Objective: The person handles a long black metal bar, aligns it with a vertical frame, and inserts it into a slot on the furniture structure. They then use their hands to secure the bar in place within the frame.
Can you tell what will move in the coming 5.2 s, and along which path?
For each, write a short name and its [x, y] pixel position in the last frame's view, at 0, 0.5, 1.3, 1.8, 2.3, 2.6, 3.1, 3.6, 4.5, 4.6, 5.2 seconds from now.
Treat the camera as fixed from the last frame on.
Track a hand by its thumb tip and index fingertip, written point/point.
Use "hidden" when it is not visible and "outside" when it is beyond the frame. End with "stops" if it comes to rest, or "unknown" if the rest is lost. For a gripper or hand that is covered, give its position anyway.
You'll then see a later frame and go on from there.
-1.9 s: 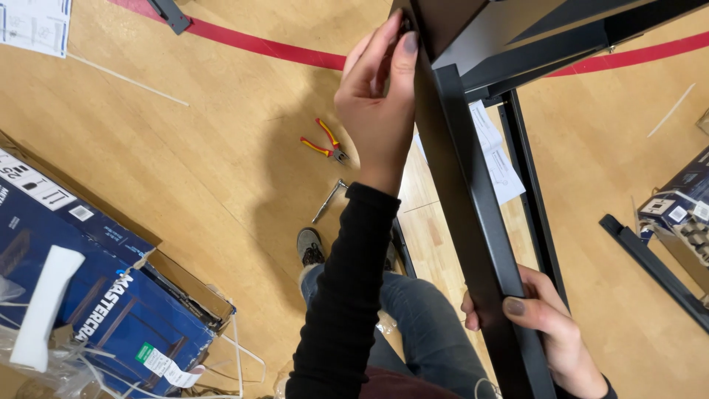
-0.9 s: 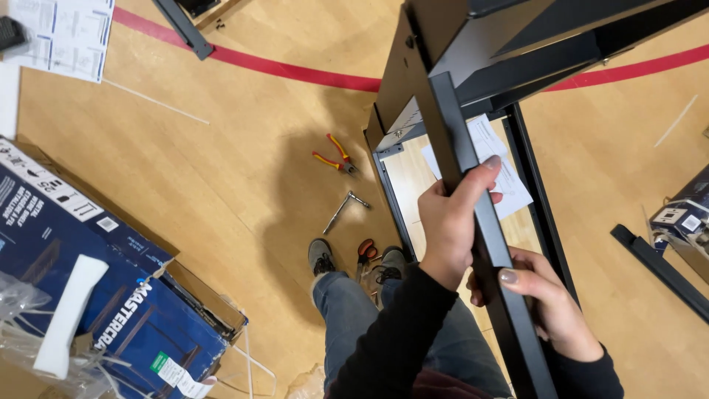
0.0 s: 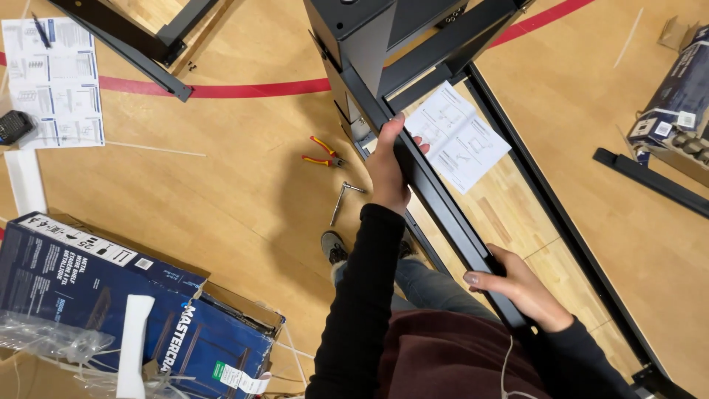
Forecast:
long black metal bar: [445, 222] [456, 205] [531, 289] [599, 359] [479, 235] [452, 185] [412, 146] [407, 134] [404, 137] stops
small black bolt: [322, 59] [322, 59] [322, 59] [322, 59] [322, 59] [322, 59] [322, 59] [324, 55] [328, 48] stops
left hand: [402, 113]/[408, 134] [413, 117]/[414, 136] [412, 129]/[414, 139] [424, 139]/[439, 154] [402, 123]/[396, 134] [432, 98]/[428, 119] [354, 70]/[368, 106] [377, 75]/[320, 37] [328, 54]/[332, 51] [327, 56]/[331, 53] [331, 52]/[329, 47]
right hand: [469, 280]/[468, 272] [441, 199]/[437, 204] [476, 199]/[444, 208] [539, 220]/[453, 205] [435, 198]/[428, 198] [414, 164]/[419, 155] [431, 142]/[418, 146] [417, 151]/[408, 152] [362, 89]/[376, 99] [361, 88]/[375, 100] [354, 84]/[381, 93]

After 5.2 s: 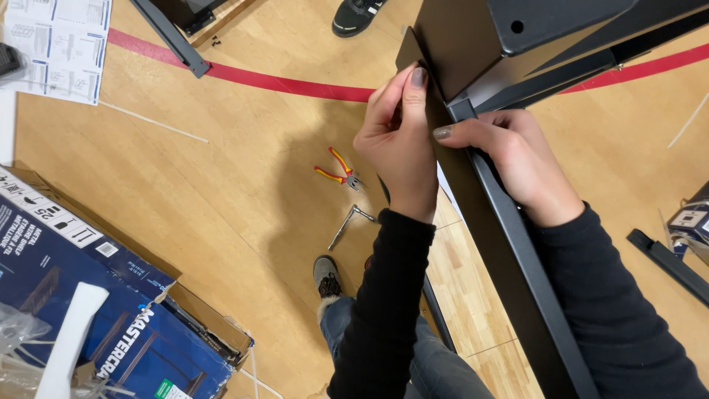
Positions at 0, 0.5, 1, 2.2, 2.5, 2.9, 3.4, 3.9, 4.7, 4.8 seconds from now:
long black metal bar: [498, 233] [500, 232] [516, 251] [526, 260] [521, 255] [526, 255] [523, 251] [516, 235] [508, 235] [509, 236]
small black bolt: [419, 65] [419, 62] hidden [426, 63] [432, 64] [442, 66] [442, 71] [435, 74] [418, 63] [420, 64]
left hand: [418, 76]/[415, 68] [414, 80]/[412, 64] [460, 104]/[407, 56] [423, 64]/[407, 70] [422, 67]/[409, 67] [435, 82]/[420, 62] [465, 108]/[425, 62] [486, 129]/[427, 62] [422, 79]/[419, 68] [424, 79]/[420, 69]
right hand: [442, 131]/[486, 156] [439, 132]/[443, 152] [445, 158]/[443, 158] [463, 159]/[463, 180] [459, 161]/[459, 175] [481, 156]/[457, 175] [488, 176]/[474, 179] [495, 165]/[497, 182] [447, 142]/[493, 162] [449, 144]/[500, 160]

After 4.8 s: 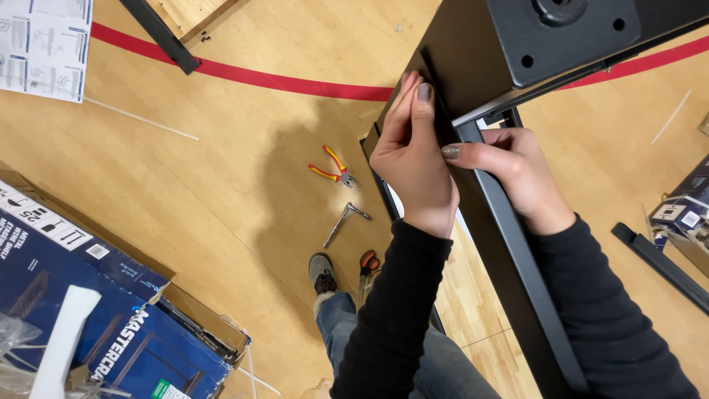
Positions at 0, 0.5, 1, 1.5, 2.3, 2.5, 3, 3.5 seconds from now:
long black metal bar: [504, 238] [512, 235] [502, 246] [505, 243] [505, 237] [507, 234] [504, 220] [500, 237]
left hand: [425, 91]/[420, 80] [435, 88]/[425, 77] [425, 87]/[416, 80] [420, 78]/[415, 72] [406, 102]/[392, 91] [429, 124]/[405, 100] [445, 158]/[435, 115] [452, 163]/[432, 120]
right hand: [448, 152]/[496, 168] [453, 144]/[488, 169] [455, 156]/[466, 172] [444, 145]/[451, 165] [447, 140]/[458, 158] [444, 140]/[458, 160] [495, 132]/[490, 128] [477, 137]/[458, 133]

